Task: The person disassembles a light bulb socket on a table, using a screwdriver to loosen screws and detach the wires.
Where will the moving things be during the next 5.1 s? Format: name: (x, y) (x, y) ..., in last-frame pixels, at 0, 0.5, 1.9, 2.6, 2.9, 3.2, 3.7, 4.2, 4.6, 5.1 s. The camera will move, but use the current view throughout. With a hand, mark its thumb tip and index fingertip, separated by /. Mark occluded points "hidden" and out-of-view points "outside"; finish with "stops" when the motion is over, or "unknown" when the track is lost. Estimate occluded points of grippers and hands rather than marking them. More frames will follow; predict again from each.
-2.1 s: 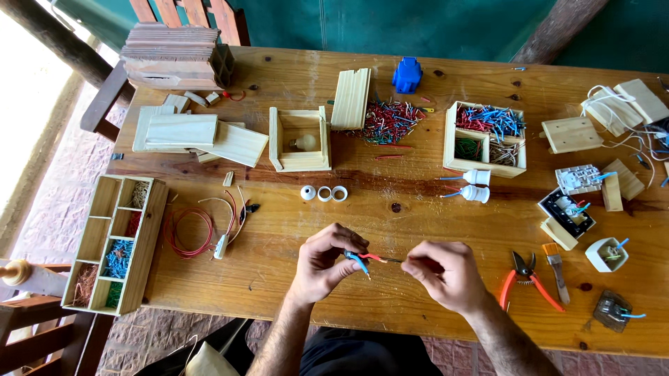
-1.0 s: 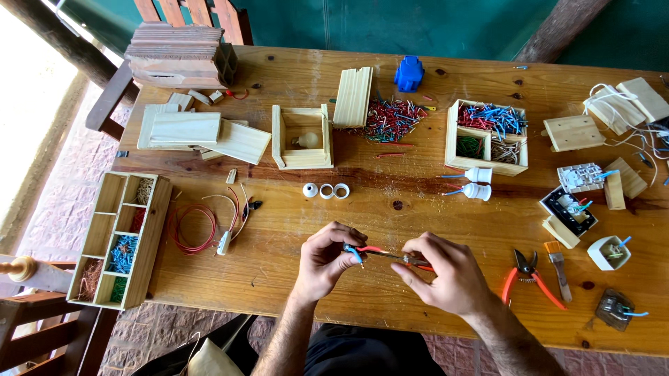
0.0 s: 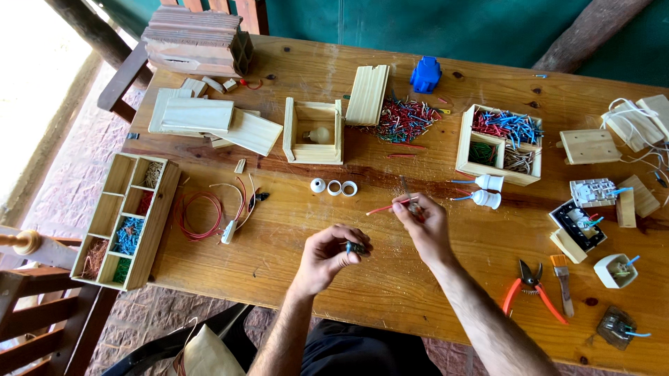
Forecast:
red-handled screwdriver: (412, 206) (366, 209) (337, 219) (364, 255) (368, 255) (375, 257) (384, 260) stops
small dark socket core: (356, 248) (315, 232) (298, 242) (318, 242) (324, 242) (328, 247) (334, 250) stops
short red wire: (389, 206) (354, 212) (309, 201) stops
short blue wire: (348, 249) (309, 228) (293, 242) (328, 238) (332, 244) (334, 250) (344, 253) stops
left hand: (363, 257)/(361, 242) (318, 234)/(318, 230) (296, 243)/(298, 236) (338, 254)/(324, 236) (337, 253)/(331, 233) (338, 253)/(336, 240) (345, 256)/(343, 247) stops
right hand: (395, 208)/(394, 206) (361, 212)/(362, 212) (332, 225)/(332, 219) (362, 252)/(360, 265) (364, 254)/(363, 267) (370, 258)/(370, 268) (378, 261)/(376, 270) (381, 259)/(379, 267) stops

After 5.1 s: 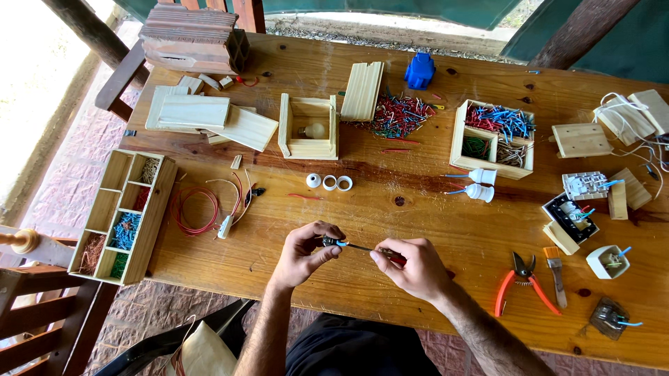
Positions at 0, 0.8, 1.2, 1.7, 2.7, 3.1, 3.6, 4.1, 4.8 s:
red-handled screwdriver: (380, 252) (382, 250) (381, 251) (384, 252) (384, 257) (380, 254) (382, 253) (379, 252) (369, 244)
small dark socket core: (329, 241) (330, 240) (331, 239) (332, 239) (333, 244) (335, 242) (335, 239) (325, 236) (314, 230)
short blue wire: (342, 243) (342, 242) (343, 240) (343, 240) (342, 245) (349, 244) (349, 243) (341, 240) (328, 230)
left hand: (341, 248)/(339, 240) (342, 246)/(342, 238) (341, 245)/(342, 237) (344, 245)/(344, 238) (344, 248)/(346, 242) (345, 245)/(348, 242) (345, 243)/(344, 241) (335, 238)/(333, 239) (324, 231)/(325, 231)
right hand: (374, 252)/(374, 256) (371, 258)/(377, 245) (373, 252)/(377, 255) (371, 257)/(382, 249) (374, 265)/(386, 258) (383, 255)/(385, 270) (383, 247)/(387, 271) (379, 241)/(376, 264) (353, 247)/(363, 243)

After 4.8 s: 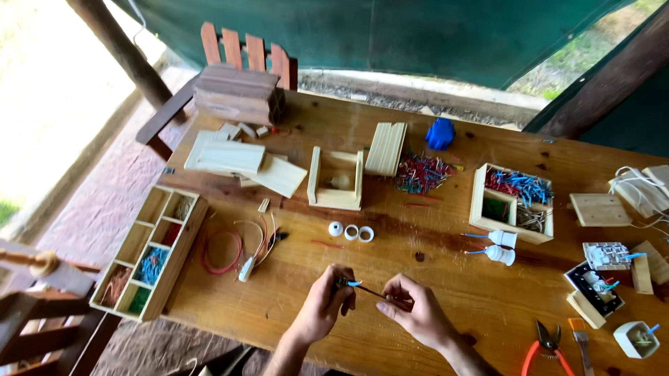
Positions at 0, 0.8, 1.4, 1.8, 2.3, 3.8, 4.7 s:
red-handled screwdriver: (389, 299) (412, 271) (401, 264) (409, 266) stops
small dark socket core: (341, 282) (344, 283) (347, 288) (350, 292) (350, 292) (350, 292) (353, 255)
short blue wire: (354, 283) (367, 283) (384, 283) (358, 267) (330, 266) (324, 254) (324, 254)
left hand: (350, 283)/(351, 283) (357, 286)/(353, 282) (359, 293)/(356, 284) (351, 281)/(344, 265) (316, 266)/(317, 267) (300, 265)/(300, 261) (306, 274)/(306, 273)
right hand: (376, 302)/(386, 298) (366, 288)/(364, 274) (390, 267)/(390, 278) (365, 270)/(365, 266) (335, 268)/(335, 265) (342, 300)/(353, 280) (354, 261)/(354, 250)

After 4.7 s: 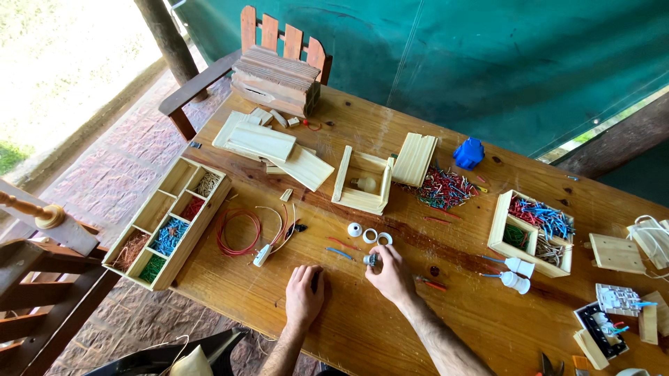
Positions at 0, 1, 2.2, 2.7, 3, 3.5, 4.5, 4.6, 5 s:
red-handled screwdriver: (423, 280) (422, 277) (495, 365) outside (525, 371) stops
white bulb socket with wires: (515, 282) (515, 282) (515, 282) (515, 282) (511, 284) (514, 315) (409, 325) (402, 322) (397, 337)
left hand: (321, 271)/(321, 270) (323, 273)/(323, 269) (439, 327)/(438, 325) (482, 309)/(480, 296) (503, 292)/(508, 269) (505, 324)/(510, 305) (407, 336)/(393, 337) (402, 340)/(386, 337) (399, 354)/(392, 356)
right hand: (370, 266)/(371, 256) (425, 285)/(429, 272) outside outside outside (540, 370)/(538, 359) (401, 315)/(411, 325) (392, 317)/(406, 327) (387, 331)/(406, 339)

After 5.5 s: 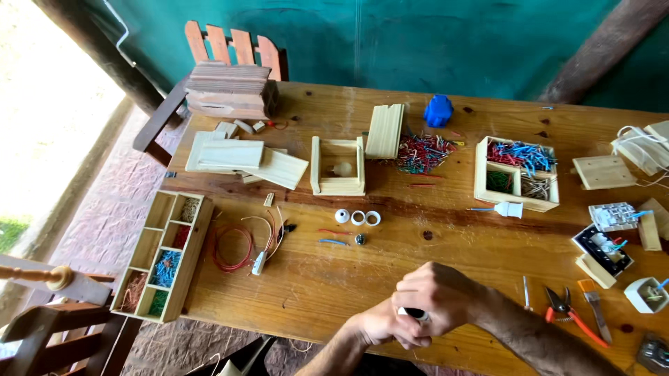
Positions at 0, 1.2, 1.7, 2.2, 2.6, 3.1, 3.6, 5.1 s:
white bulb socket with wires: (414, 313) (418, 278) (409, 291) (398, 288) (395, 284) (382, 278) (335, 279) (331, 275)
white socket collar: hidden hidden hidden hidden (412, 279) (410, 228) (401, 222) hidden
left hand: (429, 344)/(419, 331) (422, 290)/(411, 289) (419, 305)/(409, 301) (407, 298)/(408, 292) (409, 298)/(400, 287) (394, 286)/(391, 278) (349, 279)/(339, 274) (342, 273)/(333, 272)
right hand: (400, 319)/(409, 312) (429, 286)/(425, 271) (419, 288)/(413, 285) (412, 297)/(399, 279) (409, 289)/(404, 272) (405, 237)/(410, 228) (395, 230)/(402, 219) (357, 222)/(356, 210)

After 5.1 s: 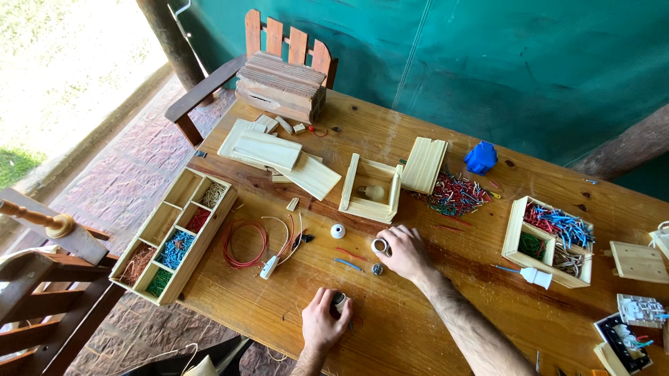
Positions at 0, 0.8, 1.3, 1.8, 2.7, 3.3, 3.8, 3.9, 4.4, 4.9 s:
thin white socket ring: (379, 245) (353, 236) stops
white socket collar: hidden hidden (387, 243) (370, 242) stops
right hand: (375, 251)/(377, 238) (366, 251)/(371, 228) (385, 253)/(386, 239) (372, 248)/(381, 230) (360, 275)/(365, 260) (348, 283)/(345, 259) (334, 279)/(333, 251) (334, 278)/(332, 249) (359, 275)/(361, 254) (365, 269)/(370, 254)

